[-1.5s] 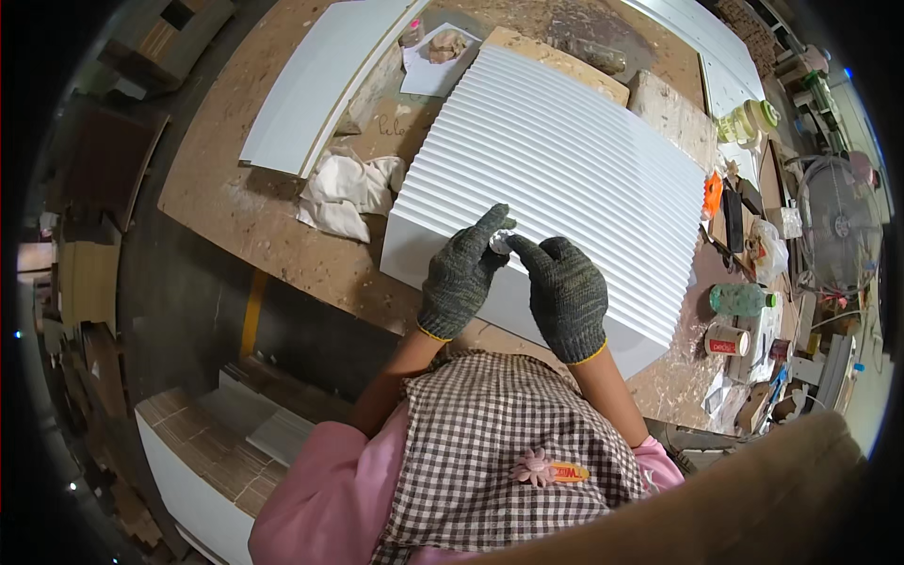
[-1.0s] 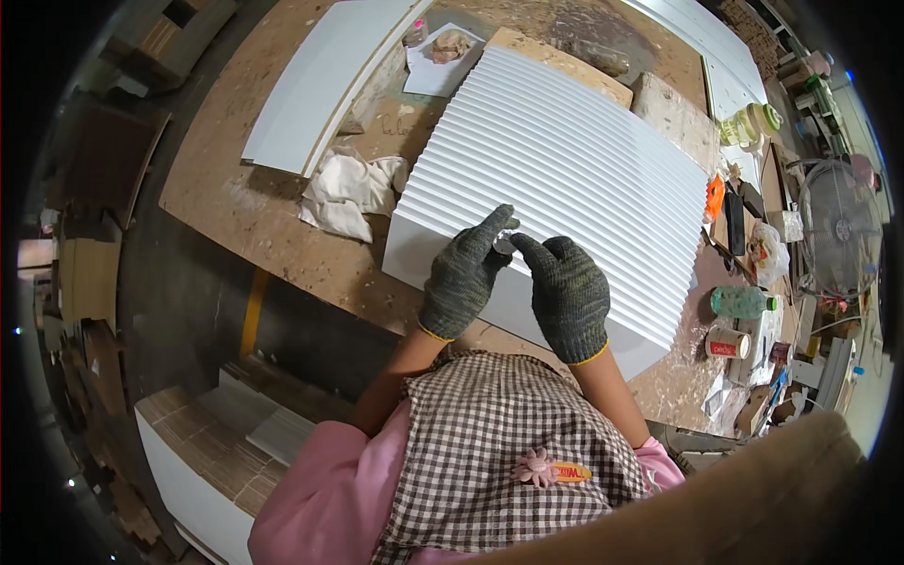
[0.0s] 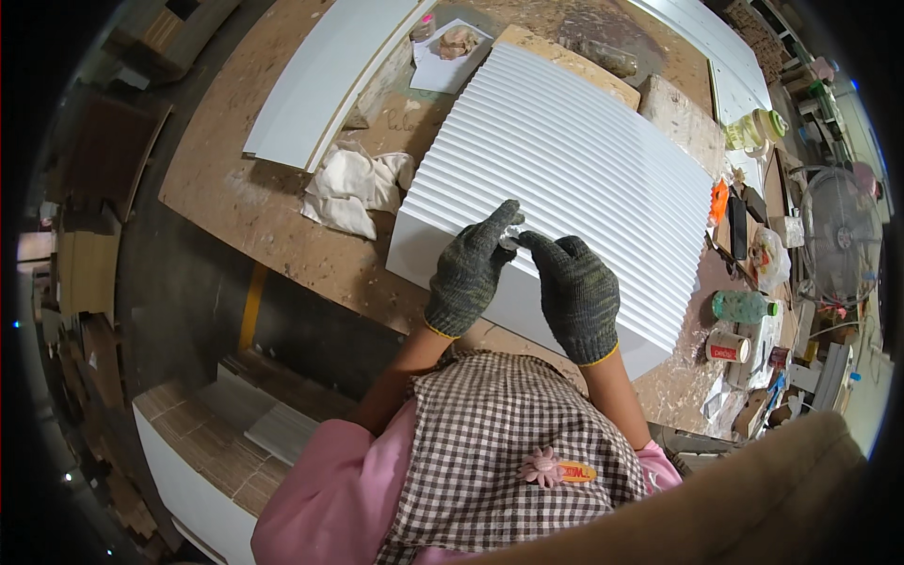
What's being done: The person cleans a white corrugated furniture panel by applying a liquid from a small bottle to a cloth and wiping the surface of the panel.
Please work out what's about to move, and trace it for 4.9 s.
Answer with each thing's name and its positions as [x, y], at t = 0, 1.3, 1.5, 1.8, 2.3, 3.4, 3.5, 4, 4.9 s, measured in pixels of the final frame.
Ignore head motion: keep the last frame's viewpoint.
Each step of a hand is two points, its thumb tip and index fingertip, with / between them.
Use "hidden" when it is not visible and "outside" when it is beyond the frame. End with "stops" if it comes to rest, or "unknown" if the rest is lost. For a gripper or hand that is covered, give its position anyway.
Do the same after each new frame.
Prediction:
thin metal scraper blade: [516, 237] [513, 237] [513, 237] [509, 239] [507, 236] [510, 242] [509, 245] [515, 244] [538, 242]
left hand: [511, 248]/[514, 201] [503, 247]/[509, 207] [505, 246]/[508, 204] [506, 246]/[503, 198] [503, 246]/[496, 194] [504, 246]/[493, 195] [499, 245]/[485, 194] [505, 247]/[484, 194] [520, 255]/[517, 205]
right hand: [544, 264]/[531, 235] [532, 257]/[524, 236] [533, 258]/[524, 236] [542, 269]/[520, 239] [542, 269]/[515, 234] [541, 270]/[520, 240] [550, 284]/[522, 247] [531, 270]/[532, 242] [554, 271]/[554, 244]

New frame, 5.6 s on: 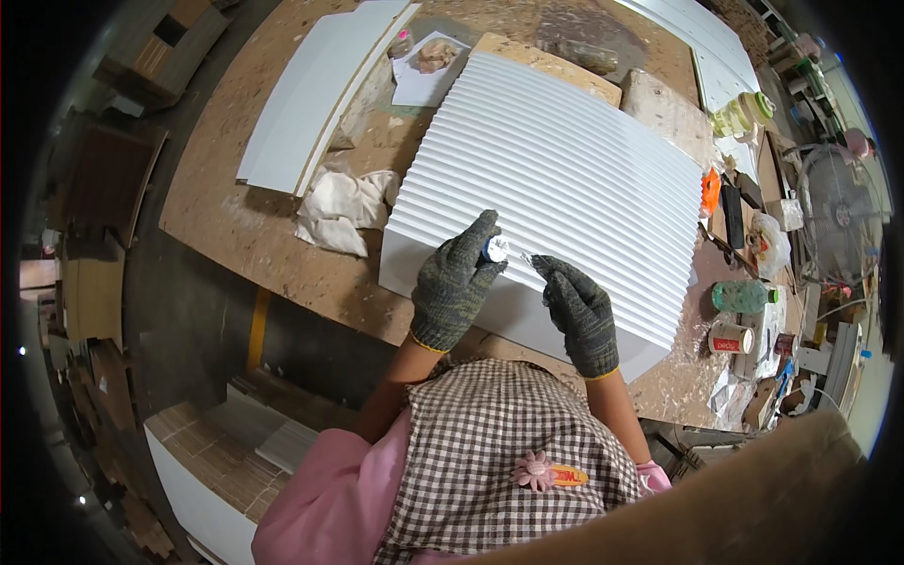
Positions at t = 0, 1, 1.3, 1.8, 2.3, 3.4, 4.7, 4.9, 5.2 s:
small round cap of white filler: [497, 249] [465, 212] [464, 212] [464, 212] [464, 213] [421, 196] [409, 189] stops
thin metal scraper blade: [525, 257] [672, 241] [668, 239] [670, 241] [673, 244] [633, 206] [498, 141] [492, 143] [490, 133]
left hand: [502, 264]/[489, 213] [474, 224]/[455, 186] [472, 225]/[454, 187] [472, 226]/[454, 187] [472, 226]/[454, 188] [436, 208]/[409, 177] [420, 195]/[392, 174] stops
right hand: [558, 276]/[543, 266] [698, 236]/[693, 235] [691, 234]/[687, 234] [690, 239]/[685, 236] [692, 241]/[690, 241] [659, 197]/[656, 196] [509, 132]/[515, 126] [502, 136]/[508, 132] [506, 118]/[510, 117]

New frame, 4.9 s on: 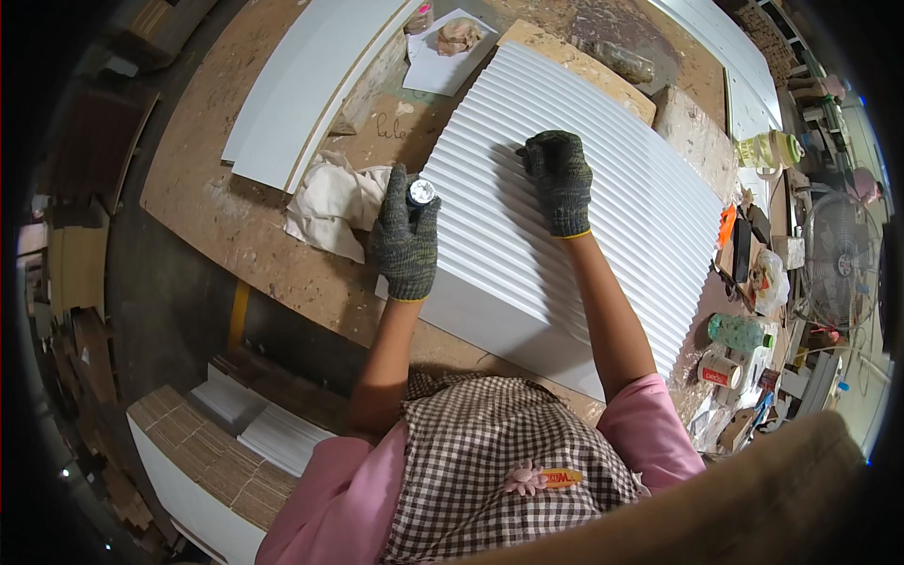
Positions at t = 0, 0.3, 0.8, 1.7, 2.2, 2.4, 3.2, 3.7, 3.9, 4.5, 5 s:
thin metal scraper blade: [520, 151] [519, 140] [507, 139] [480, 122] [477, 123] [480, 122] [535, 115] [528, 151] [523, 149] [531, 142] [520, 150]
right hand: [533, 145]/[540, 141] [541, 126]/[545, 125] [523, 124]/[529, 121] [493, 96]/[495, 98] [490, 97]/[494, 96] [487, 98]/[492, 97] [553, 97]/[557, 98] [542, 139]/[548, 137] [535, 140]/[542, 138] [549, 143]/[552, 139] [535, 148]/[537, 145]

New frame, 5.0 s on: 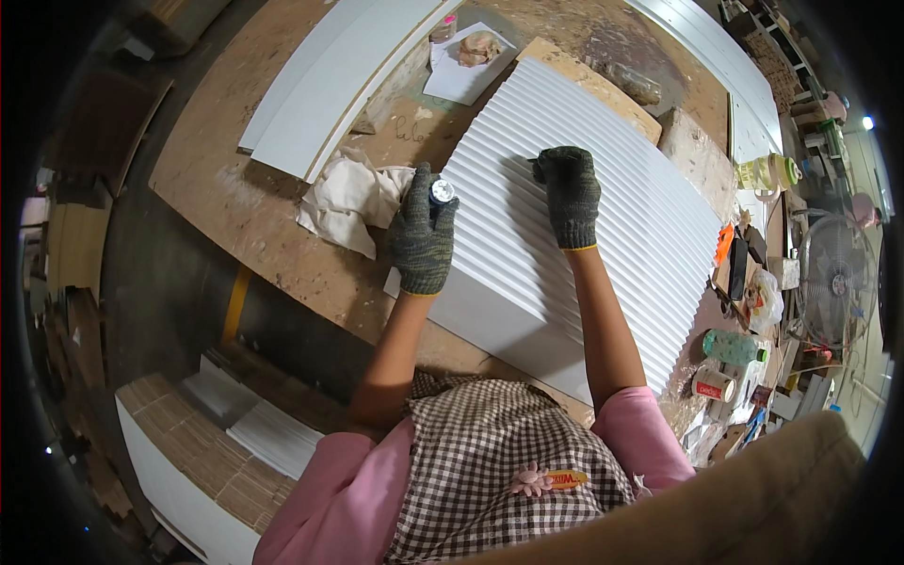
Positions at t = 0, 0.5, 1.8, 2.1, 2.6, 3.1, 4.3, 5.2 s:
small round cap of white filler: [442, 191] [447, 190] [521, 261] [528, 265] [528, 268] [497, 281] [428, 331] [421, 333]
thin metal scraper blade: [533, 160] [551, 158] [577, 286] [556, 285] [574, 290] [523, 287] [442, 327] [427, 333]
left hand: [453, 198]/[425, 166] [456, 200]/[430, 167] [527, 275]/[521, 238] [530, 284]/[527, 247] [528, 284]/[526, 248] [499, 298]/[499, 258] [434, 335]/[425, 318] [424, 343]/[417, 326]
right hand: [547, 158]/[550, 156] [566, 157]/[570, 155] [600, 290]/[608, 284] [564, 315]/[569, 307] [574, 322]/[586, 312] [557, 306]/[541, 277] [457, 358]/[453, 328] [441, 367]/[437, 334]

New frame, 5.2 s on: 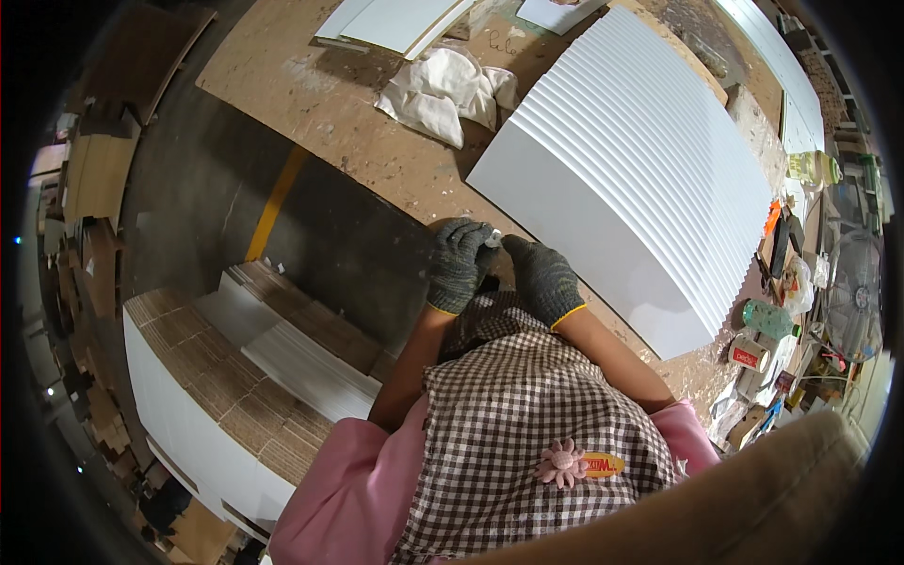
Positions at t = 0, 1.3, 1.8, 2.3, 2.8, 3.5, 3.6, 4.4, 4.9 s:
small round cap of white filler: [492, 239] [491, 235] [492, 230] [490, 230] [494, 229] [539, 252] [560, 268] hidden hidden
thin metal scraper blade: [499, 239] hidden hidden [493, 234] [498, 235] [574, 262] [605, 291] hidden hidden
left hand: [492, 250]/[489, 230] [493, 245]/[489, 223] [494, 243]/[486, 207] [492, 242]/[478, 202] [492, 239]/[482, 201] [543, 273]/[541, 217] [583, 295]/[591, 232] [677, 363]/[698, 324] [628, 282]/[621, 246]
right hand: [509, 277]/[509, 241] [511, 242]/[501, 234] [510, 262]/[499, 231] [501, 262]/[496, 234] [513, 256]/[508, 233] [576, 280]/[579, 251] [599, 316]/[602, 274] [740, 366]/[751, 351] [778, 341]/[786, 347]

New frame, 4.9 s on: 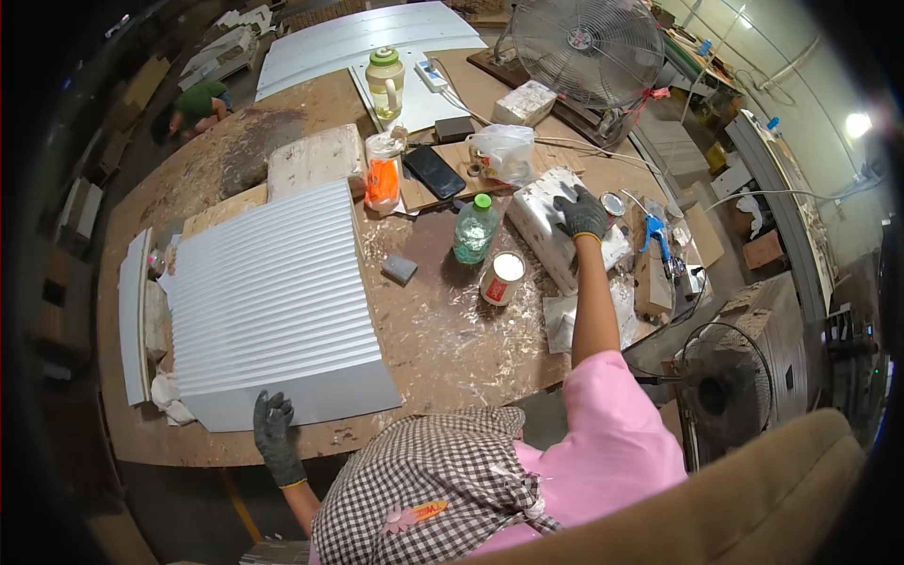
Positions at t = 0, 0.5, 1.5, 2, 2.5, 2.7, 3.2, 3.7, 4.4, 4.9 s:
small red tin can: [602, 208] [601, 203] [566, 193] stops
small white sheet with gray pad: [561, 323] [561, 323] [561, 323] [561, 323] [561, 323] [561, 323] [561, 323] [561, 323] [599, 320] [550, 317]
left hand: [277, 410]/[266, 391] [260, 414]/[277, 348] [260, 472]/[263, 384] [277, 452]/[276, 450] [191, 420]/[174, 413] [193, 388]/[180, 378] [189, 395]/[178, 378] [195, 377]/[187, 366] [222, 375]/[207, 360] [425, 387]/[434, 364]
right hand: [558, 199]/[581, 185] [595, 204]/[615, 199] [595, 168]/[601, 166] [578, 204]/[583, 198] [413, 317]/[411, 304] [321, 394]/[311, 382] [406, 338]/[420, 323] [399, 333]/[402, 314] [597, 325]/[601, 314] [538, 340]/[547, 320]

